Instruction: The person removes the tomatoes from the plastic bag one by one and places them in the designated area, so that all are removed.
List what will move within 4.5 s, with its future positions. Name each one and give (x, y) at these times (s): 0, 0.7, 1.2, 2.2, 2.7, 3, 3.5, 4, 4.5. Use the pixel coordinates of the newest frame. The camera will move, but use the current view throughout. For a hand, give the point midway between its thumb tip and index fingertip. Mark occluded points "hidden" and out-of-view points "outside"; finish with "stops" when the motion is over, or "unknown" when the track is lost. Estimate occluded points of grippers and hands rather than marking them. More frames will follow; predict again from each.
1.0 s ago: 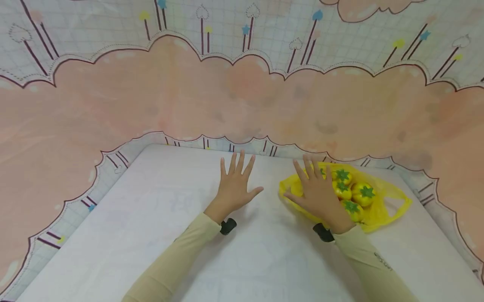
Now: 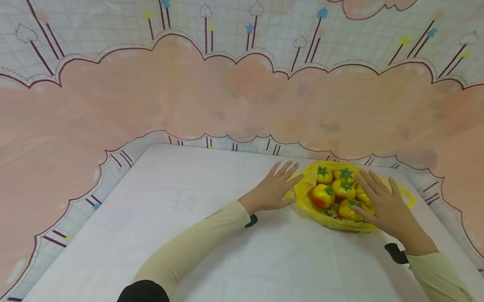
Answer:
left hand: (294, 188) (311, 187) (320, 190) (322, 193) (324, 193) (321, 194) stops
right hand: (346, 190) (367, 207) (365, 220) (371, 224) (375, 224) stops

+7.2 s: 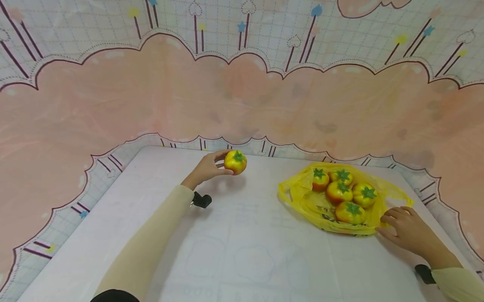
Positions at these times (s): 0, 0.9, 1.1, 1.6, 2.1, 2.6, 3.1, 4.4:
yellow-red tomato with green stem: (235, 162) (206, 164) (201, 164) (196, 164) (194, 164) (192, 164) stops
left hand: (228, 161) (198, 162) (194, 162) (188, 163) (185, 163) (184, 162) (180, 160) (194, 135)

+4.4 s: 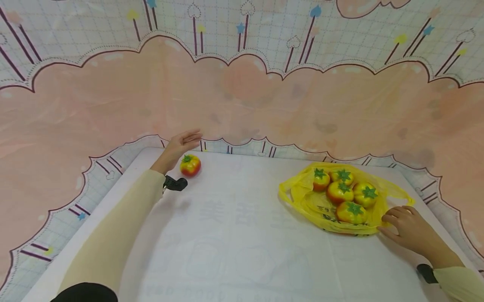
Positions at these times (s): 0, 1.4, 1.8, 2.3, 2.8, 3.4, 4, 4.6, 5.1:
left hand: (194, 136) (290, 153) (313, 162) (332, 177) (340, 189) (344, 203) (344, 207) stops

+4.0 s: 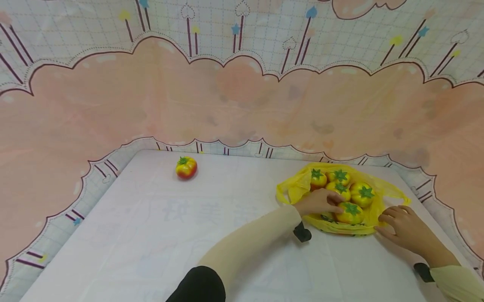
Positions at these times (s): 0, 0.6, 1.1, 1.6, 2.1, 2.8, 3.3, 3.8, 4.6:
yellow-red tomato with green stem: (349, 213) (349, 213) (350, 213) (349, 213) (344, 211) (338, 199) (322, 182) (295, 170) (257, 156)
left hand: (340, 207) (340, 208) (341, 209) (341, 209) (337, 205) (331, 193) (314, 175) (286, 163) (246, 151)

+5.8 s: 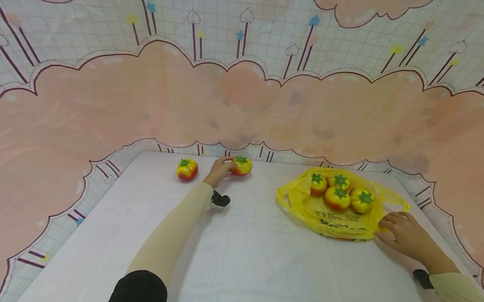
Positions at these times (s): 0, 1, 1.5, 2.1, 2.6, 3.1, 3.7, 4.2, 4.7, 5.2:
left hand: (231, 161) (233, 164) (234, 164) (233, 161) (232, 150) (254, 143) (298, 147) (324, 154) (336, 171) (342, 185)

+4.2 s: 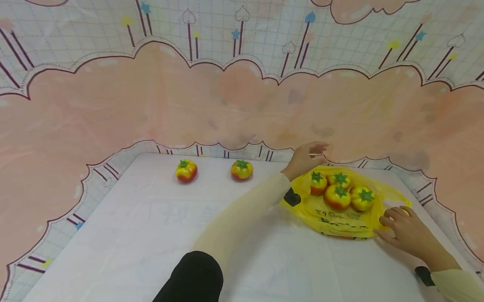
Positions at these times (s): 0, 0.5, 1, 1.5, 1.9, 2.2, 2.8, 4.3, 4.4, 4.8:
left hand: (323, 152) (336, 169) (342, 183) (340, 189) (339, 192) (336, 193) (332, 195) (333, 199) stops

